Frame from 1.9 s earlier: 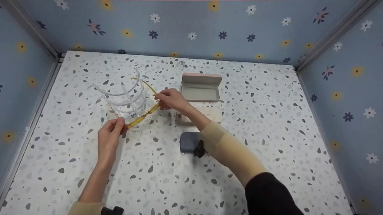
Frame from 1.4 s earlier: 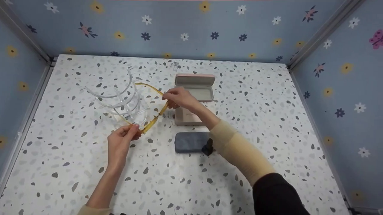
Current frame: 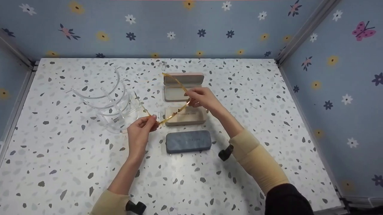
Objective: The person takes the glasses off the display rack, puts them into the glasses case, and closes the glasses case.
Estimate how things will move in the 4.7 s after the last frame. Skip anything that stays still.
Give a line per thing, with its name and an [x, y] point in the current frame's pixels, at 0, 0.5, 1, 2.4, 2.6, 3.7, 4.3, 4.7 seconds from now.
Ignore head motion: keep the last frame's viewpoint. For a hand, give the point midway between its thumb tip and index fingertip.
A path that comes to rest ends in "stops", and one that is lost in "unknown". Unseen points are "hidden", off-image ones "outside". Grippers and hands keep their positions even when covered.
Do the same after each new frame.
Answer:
yellow glasses: [177, 112] [181, 111] [185, 112] [188, 116] stops
left hand: [152, 115] [155, 105] [160, 102] [167, 109] [166, 109] [168, 110] stops
right hand: [181, 92] [192, 95] [199, 97] [202, 108] [201, 108] [203, 106] stops

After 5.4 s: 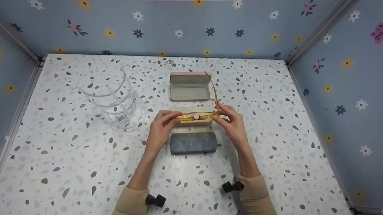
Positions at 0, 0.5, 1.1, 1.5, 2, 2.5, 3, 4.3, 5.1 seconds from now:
yellow glasses: [196, 117] [196, 117] [196, 117] [196, 117] [195, 117] [195, 116] [195, 117] [195, 103] [192, 92]
left hand: [177, 113] [177, 113] [177, 113] [176, 113] [176, 113] [174, 113] [174, 112] [171, 97] [169, 88]
right hand: [210, 106] [209, 107] [208, 108] [207, 109] [206, 110] [205, 111] [206, 111] [206, 96] [204, 87]

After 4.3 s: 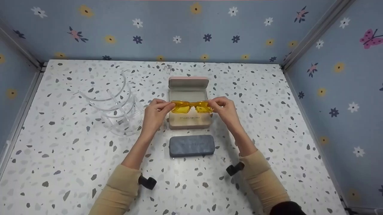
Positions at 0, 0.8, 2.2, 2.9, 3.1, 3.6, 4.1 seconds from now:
yellow glasses: [193, 107] [190, 96] stops
left hand: [170, 101] [168, 92] [168, 91] [168, 91] [165, 86] [167, 79] [165, 78]
right hand: [203, 100] [202, 91] [200, 90] [201, 88] [202, 86] [202, 80] [200, 81]

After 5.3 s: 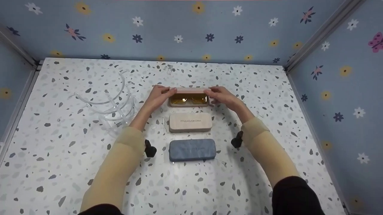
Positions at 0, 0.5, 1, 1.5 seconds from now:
right hand: [202, 87] [200, 90] [200, 94] [200, 95]

